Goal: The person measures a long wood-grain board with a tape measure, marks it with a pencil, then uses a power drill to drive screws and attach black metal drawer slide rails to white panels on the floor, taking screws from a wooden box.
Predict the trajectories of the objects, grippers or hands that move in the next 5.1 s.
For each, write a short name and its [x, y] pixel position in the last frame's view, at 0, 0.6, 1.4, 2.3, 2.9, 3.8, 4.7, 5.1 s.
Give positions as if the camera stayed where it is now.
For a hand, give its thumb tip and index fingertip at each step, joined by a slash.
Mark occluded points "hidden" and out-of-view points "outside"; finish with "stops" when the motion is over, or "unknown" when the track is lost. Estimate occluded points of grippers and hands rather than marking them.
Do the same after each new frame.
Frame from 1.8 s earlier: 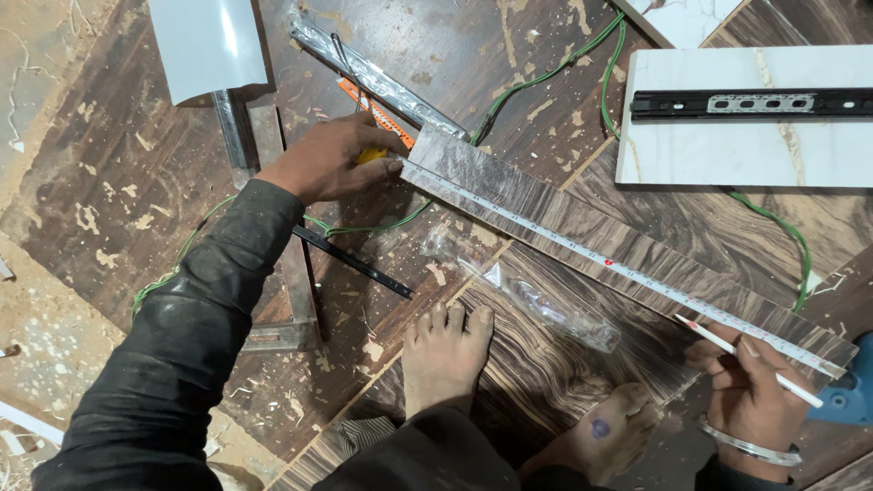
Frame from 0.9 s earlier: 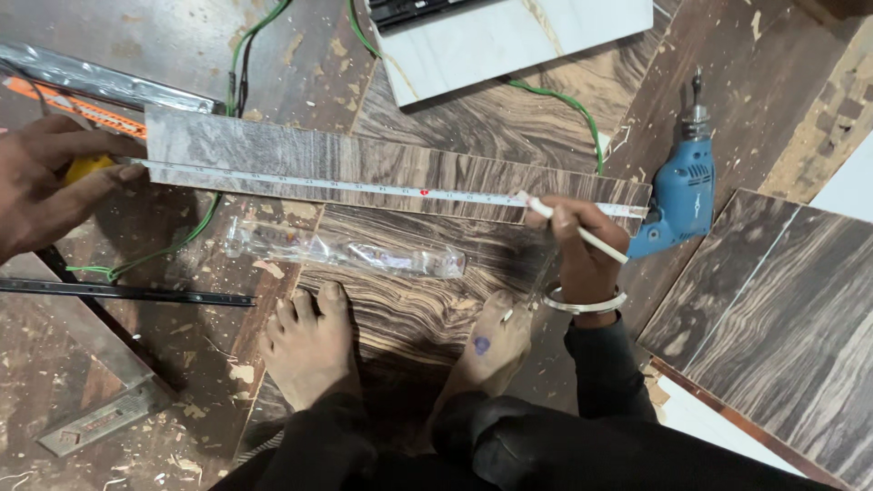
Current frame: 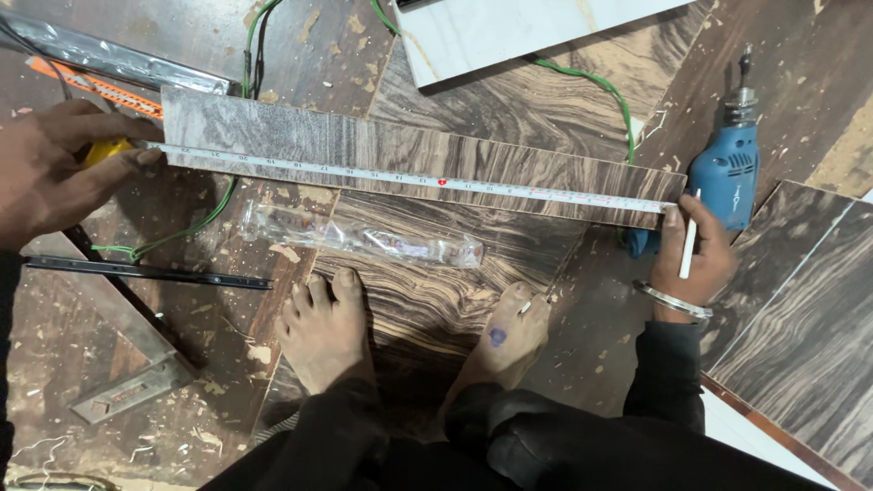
yellow tape measure: [106, 151] [100, 145] [122, 142] [119, 140] [115, 145] [109, 149] stops
white pencil: [690, 236] [697, 232] [535, 227] [554, 213] [564, 215] [526, 219] stops
left hand: [145, 163]/[144, 152] [145, 156]/[140, 132] [157, 153]/[157, 124] [153, 150]/[164, 122] [153, 153]/[146, 125] [153, 156]/[144, 142] [151, 156]/[148, 136] [156, 152]/[150, 134]
right hand: [678, 212]/[689, 200] [677, 208]/[687, 201] [522, 205]/[495, 182] [518, 191]/[514, 175] [536, 188]/[522, 177] [488, 197]/[485, 186] [491, 198]/[491, 190] [495, 201]/[494, 192]

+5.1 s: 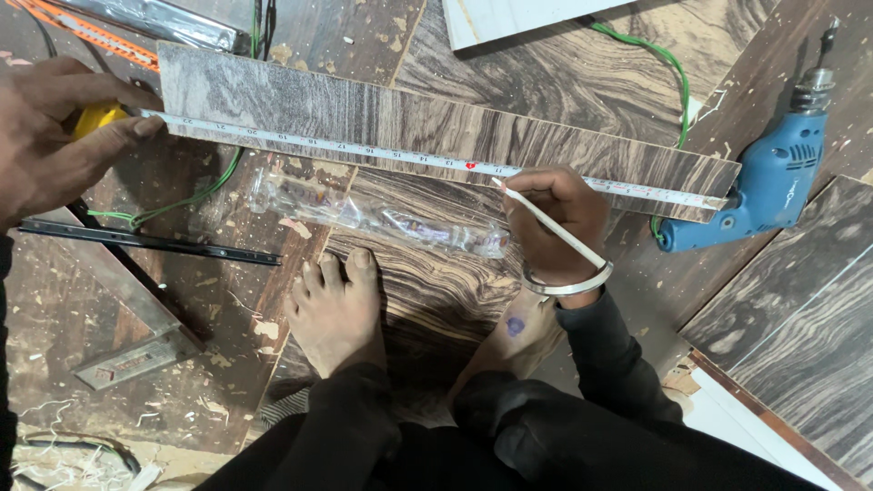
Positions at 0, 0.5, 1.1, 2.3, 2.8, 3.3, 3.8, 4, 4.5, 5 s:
white pencil: [550, 224] [557, 219] [555, 218] [554, 224] [558, 218] [556, 219] [562, 210] [561, 208] [564, 203] [556, 205]
right hand: [517, 196]/[517, 186] [520, 193]/[520, 185] [517, 190]/[521, 186] [515, 191]/[519, 189] [517, 189]/[522, 186] [515, 189]/[521, 186] [511, 187]/[521, 184] [511, 187]/[516, 182] [534, 179]/[519, 174] [512, 187]/[513, 181]

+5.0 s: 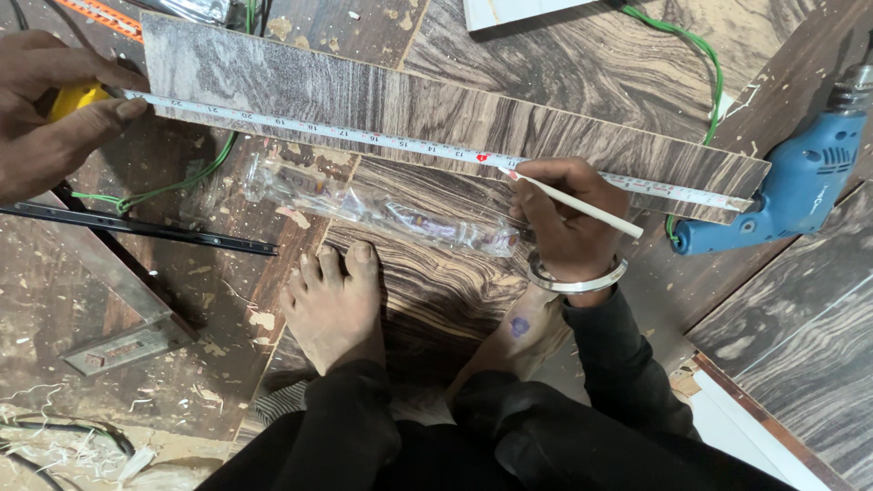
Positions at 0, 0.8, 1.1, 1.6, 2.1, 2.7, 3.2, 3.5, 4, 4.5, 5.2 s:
white pencil: [573, 202] [568, 205] [564, 206] [561, 205] [563, 204] [559, 205] [560, 202] [559, 202] [650, 222] [683, 243] [766, 221]
right hand: [526, 181]/[527, 174] [515, 181]/[521, 171] [513, 182]/[518, 170] [511, 181]/[516, 172] [511, 179]/[517, 170] [507, 185]/[512, 176] [509, 182]/[513, 174] [509, 183]/[512, 175] [603, 194]/[600, 189] [664, 192]/[650, 184] [742, 193]/[766, 178]

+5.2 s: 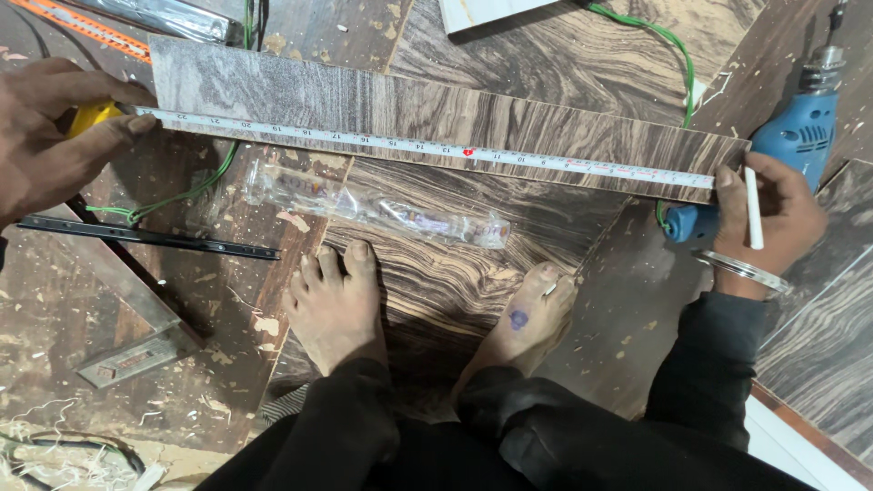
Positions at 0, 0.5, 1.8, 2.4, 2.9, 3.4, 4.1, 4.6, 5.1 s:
yellow tape measure: [94, 119] [64, 139] [437, 248] [442, 257] [456, 259] [621, 201] [617, 196] stops
white pencil: [753, 206] [818, 246] [475, 266] [485, 297] [507, 297] [638, 231] [624, 219] [619, 218] [612, 218]
left hand: [145, 123]/[140, 102] [134, 134]/[136, 127] [382, 201]/[446, 198] [415, 237]/[426, 235] [425, 241]/[436, 256] [150, 96]/[157, 102] [178, 112]/[153, 106] [395, 185]/[414, 159] [399, 178]/[415, 155]
right hand: [727, 180]/[749, 164] [814, 194]/[812, 176] [394, 280]/[430, 162] [426, 271]/[432, 196] [446, 247]/[446, 216] [609, 188]/[624, 143] [605, 189]/[623, 135] [603, 189]/[620, 133] [596, 182]/[618, 137]

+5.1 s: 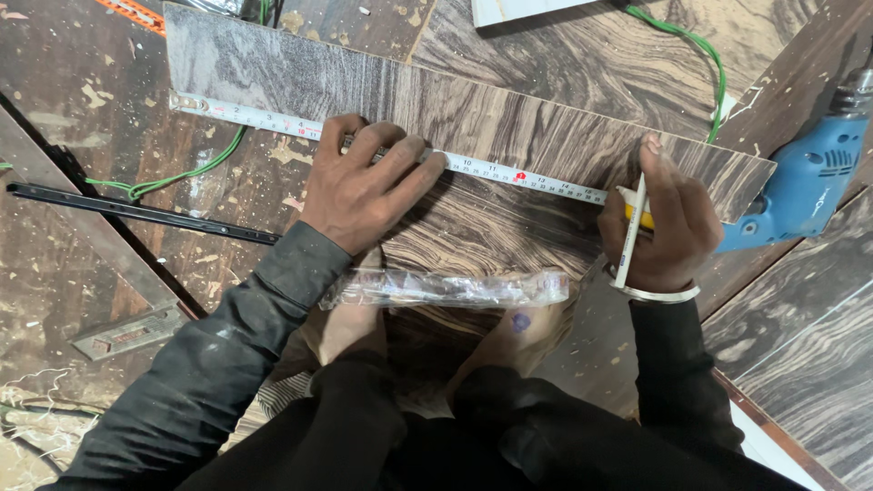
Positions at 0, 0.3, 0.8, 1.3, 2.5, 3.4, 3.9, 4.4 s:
yellow tape measure: [637, 210] [635, 209] [633, 208] [633, 209] [524, 225] stops
white pencil: [632, 230] [628, 230] [626, 231] [626, 231] [574, 249] [686, 210] [744, 219] [800, 137]
white marble-look panel with black drawer slide: [521, 8] [521, 8] [521, 8] [521, 8] [521, 8] outside [635, 159] [590, 45]
left hand: [418, 173]/[437, 151] [423, 173]/[438, 152] [426, 173]/[438, 155] [426, 175]/[436, 157] [463, 178]/[478, 122] [502, 140]/[467, 85] [460, 181]/[477, 127] [450, 69]/[455, 51]
right hand: [619, 192]/[648, 149] [611, 189]/[648, 151] [611, 189]/[650, 149] [611, 193]/[650, 148] [549, 208]/[566, 176] [666, 165]/[716, 113] [724, 187]/[746, 102] [718, 121]/[850, 28]

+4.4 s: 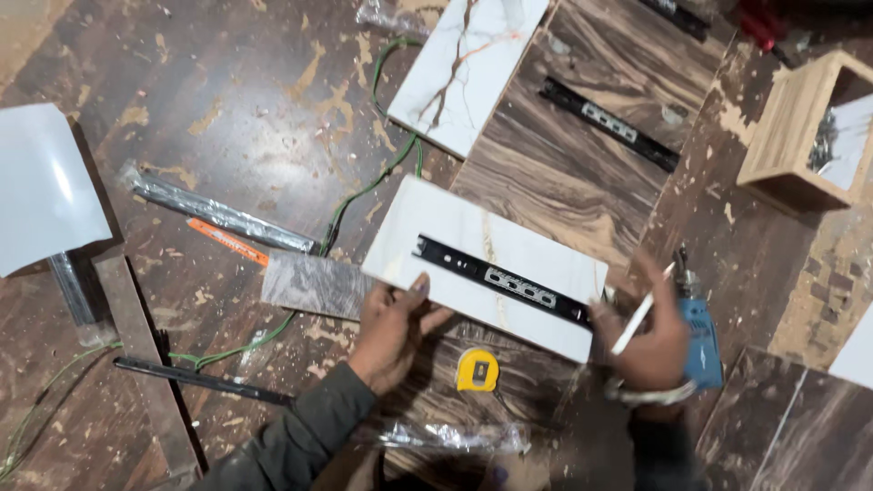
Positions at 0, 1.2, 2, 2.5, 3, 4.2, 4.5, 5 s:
white pencil: [641, 312] [639, 342] [564, 377] [519, 399] [509, 372] [497, 370] [477, 377] [540, 365]
white marble-look panel with black drawer slide: [486, 270] [484, 236] [483, 245] [495, 249] [506, 255] [487, 253] [454, 244] [460, 231]
left hand: [424, 281]/[427, 271] [374, 254]/[361, 195] [384, 194]/[393, 152] [455, 136]/[473, 139] [496, 140]/[504, 156] [471, 150]/[478, 158] [439, 152]/[467, 156] [430, 217]/[431, 181]
right hand: [592, 305]/[639, 255] [609, 319]/[655, 283] [520, 369]/[585, 325] [482, 387]/[519, 357] [475, 371]/[510, 337] [470, 368]/[503, 323] [467, 360]/[472, 328] [509, 354]/[543, 313]

